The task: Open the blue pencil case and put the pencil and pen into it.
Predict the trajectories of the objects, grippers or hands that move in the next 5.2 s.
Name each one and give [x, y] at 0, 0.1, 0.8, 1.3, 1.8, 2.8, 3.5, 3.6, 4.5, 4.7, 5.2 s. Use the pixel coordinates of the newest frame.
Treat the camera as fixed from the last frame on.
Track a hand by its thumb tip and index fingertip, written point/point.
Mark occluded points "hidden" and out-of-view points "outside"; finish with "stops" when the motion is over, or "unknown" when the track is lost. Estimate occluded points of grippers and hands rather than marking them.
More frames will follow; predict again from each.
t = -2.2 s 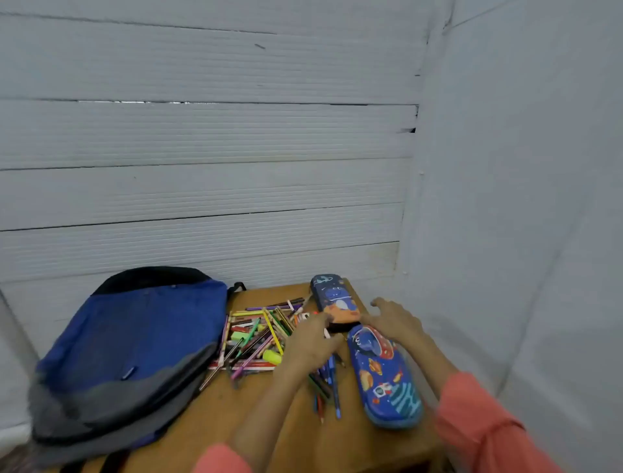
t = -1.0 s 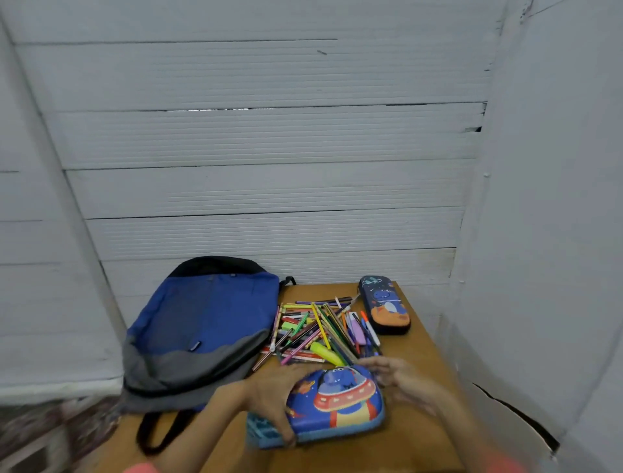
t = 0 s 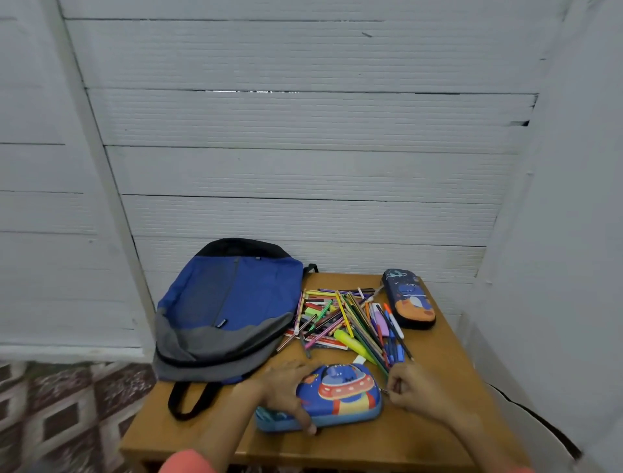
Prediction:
blue space-print pencil case: [319, 398] [319, 395] [322, 405] [313, 402] [311, 401] [316, 403] [320, 419] [325, 418] [331, 411] stops
left hand: [318, 423]/[324, 362] [318, 423]/[324, 359] [320, 435]/[324, 366] [325, 439]/[305, 439] [246, 428]/[242, 432] [317, 378]/[314, 359] [291, 410]/[268, 382] [281, 406]/[268, 383] [277, 399]/[275, 399] [276, 399]/[273, 402] [275, 398]/[273, 403]
right hand: [390, 395]/[391, 396] [395, 404]/[397, 406] [325, 434]/[328, 434] [318, 435]/[314, 367] [318, 434]/[315, 368] [329, 366]/[333, 334] [362, 398]/[371, 365] [364, 395]/[373, 363] [380, 348]/[380, 353] [386, 347]/[378, 347] [375, 350]/[375, 339]

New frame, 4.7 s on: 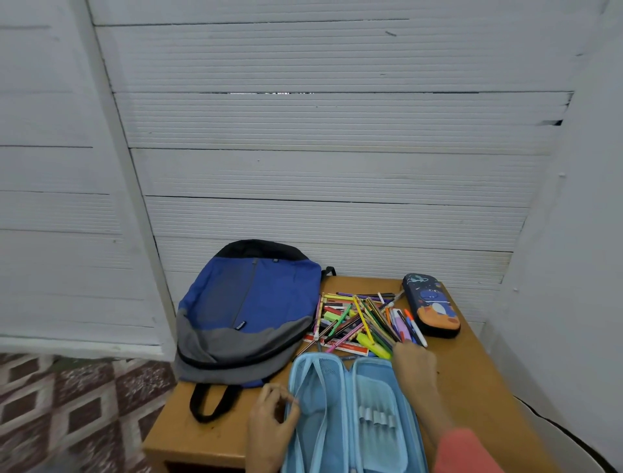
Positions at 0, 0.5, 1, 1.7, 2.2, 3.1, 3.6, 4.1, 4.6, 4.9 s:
green pencil: [382, 333] [383, 336] [311, 401] [304, 405] hidden hidden hidden hidden hidden hidden
black pencil: hidden hidden hidden hidden [397, 355] [314, 405] [302, 414] hidden hidden hidden
right hand: [409, 355]/[400, 354] [397, 358]/[397, 346] [306, 402]/[322, 355] [308, 416]/[301, 403] [406, 355]/[406, 357] [326, 360]/[329, 361] [307, 398]/[304, 396] [399, 365]/[395, 361] [409, 365]/[405, 367] [383, 350]/[385, 352]

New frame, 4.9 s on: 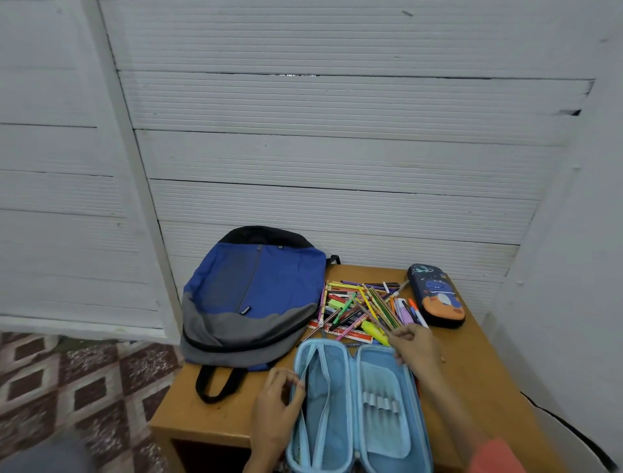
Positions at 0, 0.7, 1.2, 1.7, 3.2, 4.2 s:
gray pencil: [387, 333] [324, 386] [317, 392] [313, 388] hidden hidden
dark purple pencil: hidden hidden hidden [408, 356] [398, 334] [309, 395]
right hand: [389, 338]/[391, 340] [327, 429]/[326, 416] [315, 390]/[314, 397] [315, 382]/[323, 369] [400, 341]/[401, 347] [310, 403]/[313, 387]

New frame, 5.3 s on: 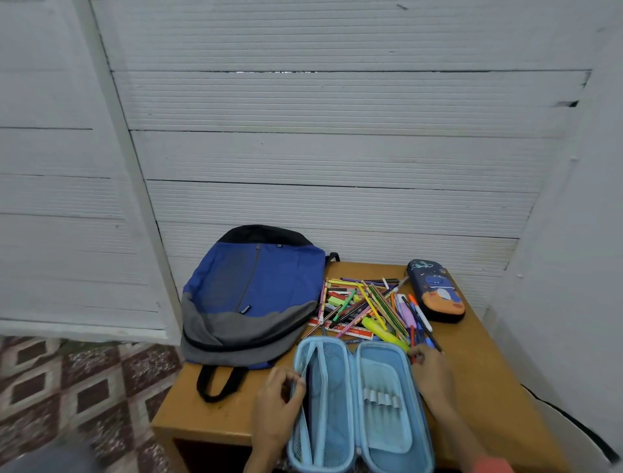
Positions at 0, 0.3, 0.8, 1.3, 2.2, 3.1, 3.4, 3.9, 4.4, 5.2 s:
red pencil: [414, 353] [428, 350] [359, 343] [310, 380] [309, 390] hidden hidden hidden hidden hidden
yellow pencil: [372, 307] [372, 307] [372, 307] [372, 307] [372, 307] [372, 306] [360, 320] [310, 394] [304, 390] [306, 401]
right hand: [419, 367]/[406, 357] [434, 363]/[422, 345] [360, 336]/[364, 326] [310, 391]/[311, 381] [307, 400]/[312, 392] [391, 329]/[383, 314] [348, 342]/[369, 308] [306, 430]/[314, 364] [303, 411]/[302, 385] [398, 325]/[394, 327]

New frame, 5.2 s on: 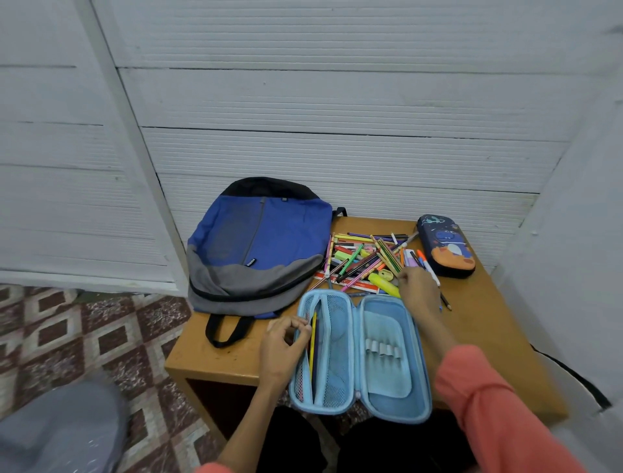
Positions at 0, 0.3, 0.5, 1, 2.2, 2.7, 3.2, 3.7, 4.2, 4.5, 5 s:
dark striped pencil: [389, 258] [394, 262] [391, 256] [314, 344] [315, 347] [316, 347] [315, 353] stops
left hand: [308, 327]/[306, 335] [311, 325]/[306, 334] [309, 325]/[307, 333] [307, 326]/[305, 334] [314, 334]/[307, 332] [314, 338]/[308, 332] [314, 336]/[308, 332] [311, 329]/[307, 329] stops
right hand: [405, 279]/[401, 281] [408, 280]/[409, 283] [385, 273]/[388, 269] [311, 353]/[312, 329] [335, 347]/[318, 351] [333, 347]/[319, 349] [329, 344]/[324, 344] [407, 279]/[410, 273] [416, 280]/[412, 271] [420, 281]/[415, 268] [413, 283]/[415, 273]

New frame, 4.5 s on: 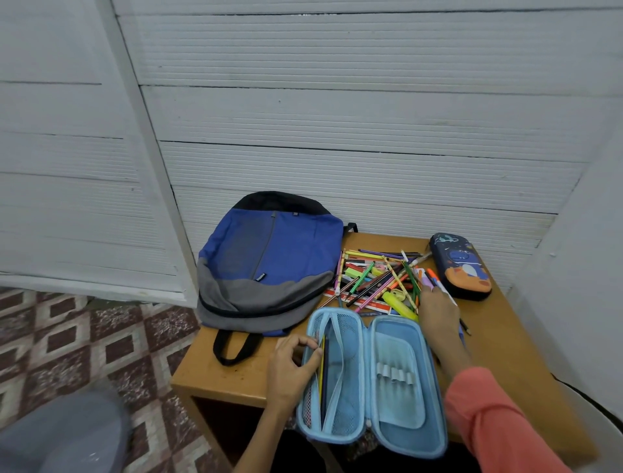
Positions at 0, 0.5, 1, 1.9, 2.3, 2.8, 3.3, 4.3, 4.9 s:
bunch of yellow-black striped pencils: [414, 285] [412, 289] [394, 273] [326, 370] [326, 366] [322, 376] [323, 381] stops
green pencil: hidden hidden hidden [415, 290] [415, 290] [415, 290] [415, 290] [415, 293] [367, 306]
right hand: [434, 303]/[429, 289] [427, 304]/[428, 293] [428, 253]/[433, 246] [327, 327]/[333, 316] [332, 325]/[334, 317] [324, 344]/[325, 333] [361, 327]/[354, 319] [425, 306]/[421, 299] [359, 316]/[383, 278]

